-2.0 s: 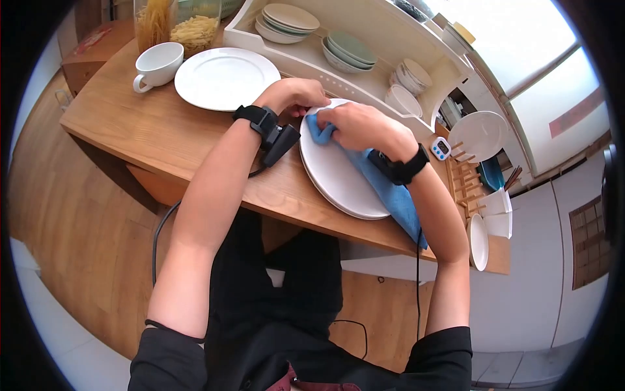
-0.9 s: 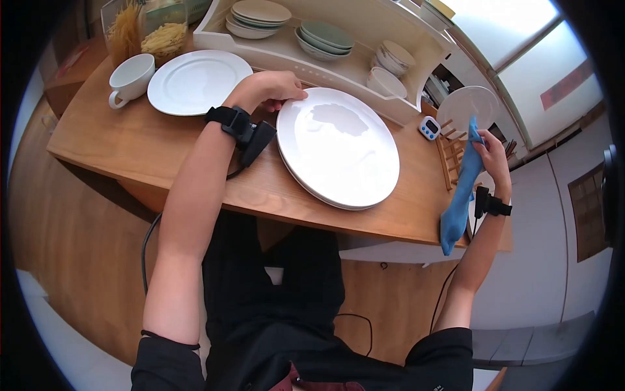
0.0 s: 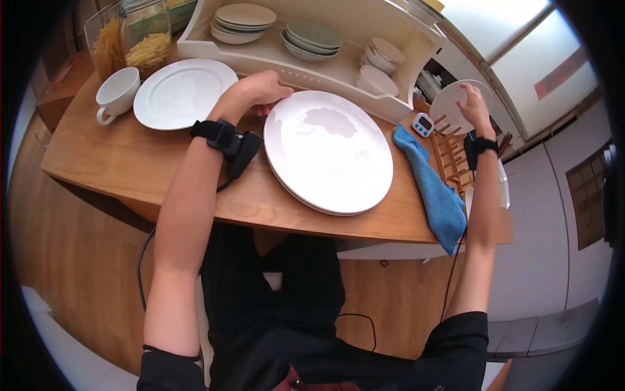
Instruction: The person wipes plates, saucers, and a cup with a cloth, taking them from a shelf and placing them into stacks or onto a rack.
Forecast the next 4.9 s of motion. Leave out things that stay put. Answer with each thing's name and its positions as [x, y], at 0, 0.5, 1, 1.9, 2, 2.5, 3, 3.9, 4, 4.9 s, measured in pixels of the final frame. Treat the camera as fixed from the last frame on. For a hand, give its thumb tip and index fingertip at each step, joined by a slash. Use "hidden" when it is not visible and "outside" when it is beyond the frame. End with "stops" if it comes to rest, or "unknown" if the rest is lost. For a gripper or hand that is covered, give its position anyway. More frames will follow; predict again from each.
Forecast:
blue cloth: [433, 190] [433, 190] [433, 190] [433, 190] [433, 190] [433, 190] [433, 190] [422, 184] [426, 172] [346, 169]
large white rimmed plate: [459, 108] [457, 109] [461, 116] [460, 76] [417, 90] [339, 142] [333, 144] [329, 148] [330, 148] [318, 151]
left hand: [291, 92]/[277, 105] [289, 85]/[278, 96] [290, 79]/[280, 88] [321, 40]/[325, 64] [318, 33]/[329, 63] [307, 81]/[293, 97] [294, 90]/[277, 104] stops
right hand: [458, 102]/[460, 84] [473, 93]/[467, 81] [477, 106]/[476, 97] [508, 78]/[508, 69] [473, 77]/[472, 73] [387, 126]/[383, 125] [378, 127]/[375, 131] [413, 148]/[415, 138] [419, 136]/[420, 125] [314, 117]/[301, 105]

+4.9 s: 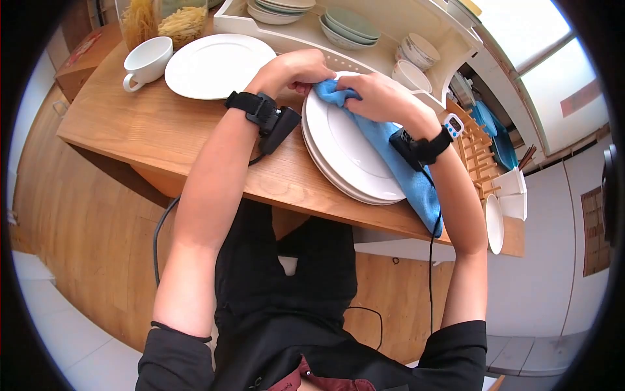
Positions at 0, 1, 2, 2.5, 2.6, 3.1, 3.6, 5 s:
blue cloth: [391, 154] [340, 158] [413, 147] [361, 147] [356, 151] [361, 150] [396, 150] [401, 149]
large white rimmed plate: [355, 137] [366, 129] [367, 135] [366, 131] [366, 132] [367, 132] [361, 137] [362, 135]
right hand: [353, 103]/[339, 90] [359, 187]/[344, 179] [381, 106]/[377, 98] [349, 156]/[340, 139] [364, 172]/[353, 159] [371, 167]/[357, 161] [356, 96]/[346, 85] [366, 93]/[358, 81]

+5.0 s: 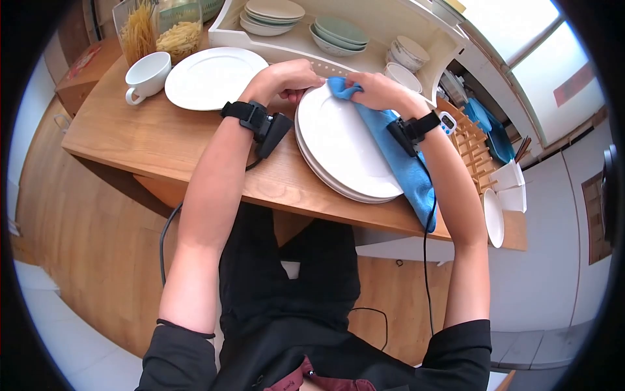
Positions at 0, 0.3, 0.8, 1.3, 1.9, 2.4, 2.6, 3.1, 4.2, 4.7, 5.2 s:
blue cloth: [393, 149] [415, 160] [362, 166] [381, 161] [402, 154] [402, 154] [404, 161] [411, 159] [383, 162] [380, 169] [365, 162]
right hand: [356, 97]/[348, 86] [389, 114]/[384, 102] [366, 173]/[353, 160] [338, 103]/[325, 92] [386, 77]/[381, 73] [392, 127]/[384, 101] [383, 142]/[370, 109] [406, 128]/[392, 103] [363, 138]/[335, 105] [362, 140]/[329, 116] [397, 181]/[359, 163]

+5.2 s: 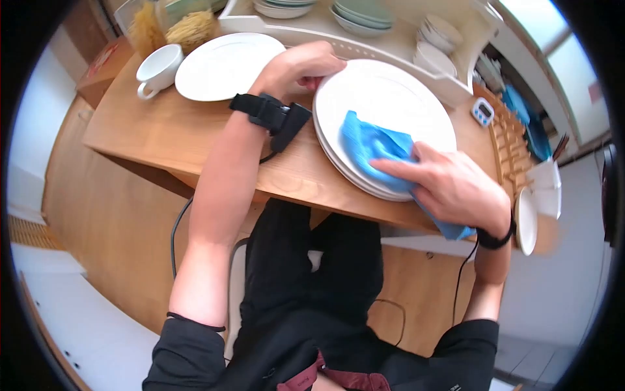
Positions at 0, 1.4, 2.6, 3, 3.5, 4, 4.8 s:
blue cloth: [391, 158] [438, 181] [455, 178] [504, 186] [504, 206] stops
right hand: [425, 182]/[383, 160] [449, 189]/[416, 160] [467, 189]/[438, 161] [504, 167]/[491, 148] [437, 94]/[438, 100] [428, 93]/[426, 105] [429, 93]/[428, 106]

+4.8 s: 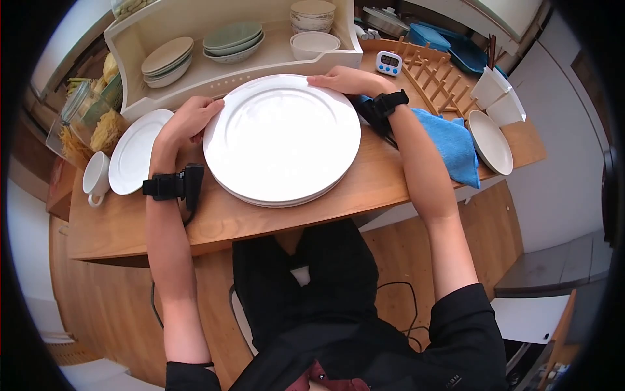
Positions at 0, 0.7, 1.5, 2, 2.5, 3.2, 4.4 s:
large white rimmed plate: [282, 138] [283, 137] [281, 137] [281, 122] [274, 72] [262, 59] [247, 67]
left hand: [223, 101]/[220, 117] [224, 101]/[218, 118] [231, 111]/[212, 131] [229, 100]/[213, 118] [200, 58]/[194, 74] [184, 62]/[184, 72] [189, 70]/[198, 66]
right hand: [307, 81]/[321, 91] [356, 39]/[362, 49] [310, 97]/[332, 98] [310, 75]/[322, 80] [325, 13]/[336, 23] [335, 12]/[343, 7] [267, 5]/outside

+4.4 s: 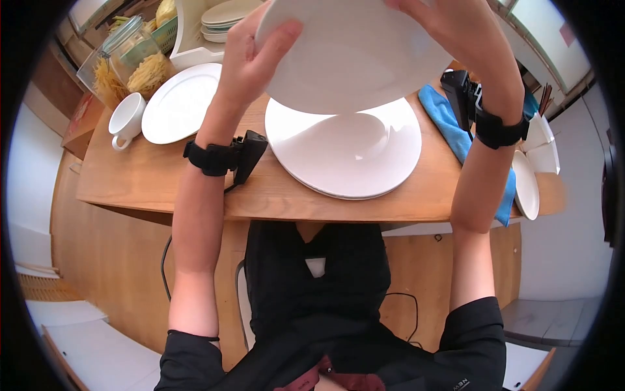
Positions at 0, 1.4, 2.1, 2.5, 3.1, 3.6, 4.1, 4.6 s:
large white rimmed plate: [352, 47] [518, 30] [498, 45] [494, 53] stops
left hand: [294, 27]/[296, 27] [271, 7]/[310, 23] [293, 14]/[317, 32] [296, 16]/[318, 36] [292, 16]/[314, 36] [297, 36]/[302, 49] [301, 59]/[294, 67] [307, 63]/[298, 69]
right hand: outside [526, 27]/[522, 18] [509, 38]/[506, 30] [507, 47]/[504, 36] [503, 40]/[501, 21] [507, 29]/[504, 6] [426, 12]/[419, 14] [450, 79]/[452, 61]

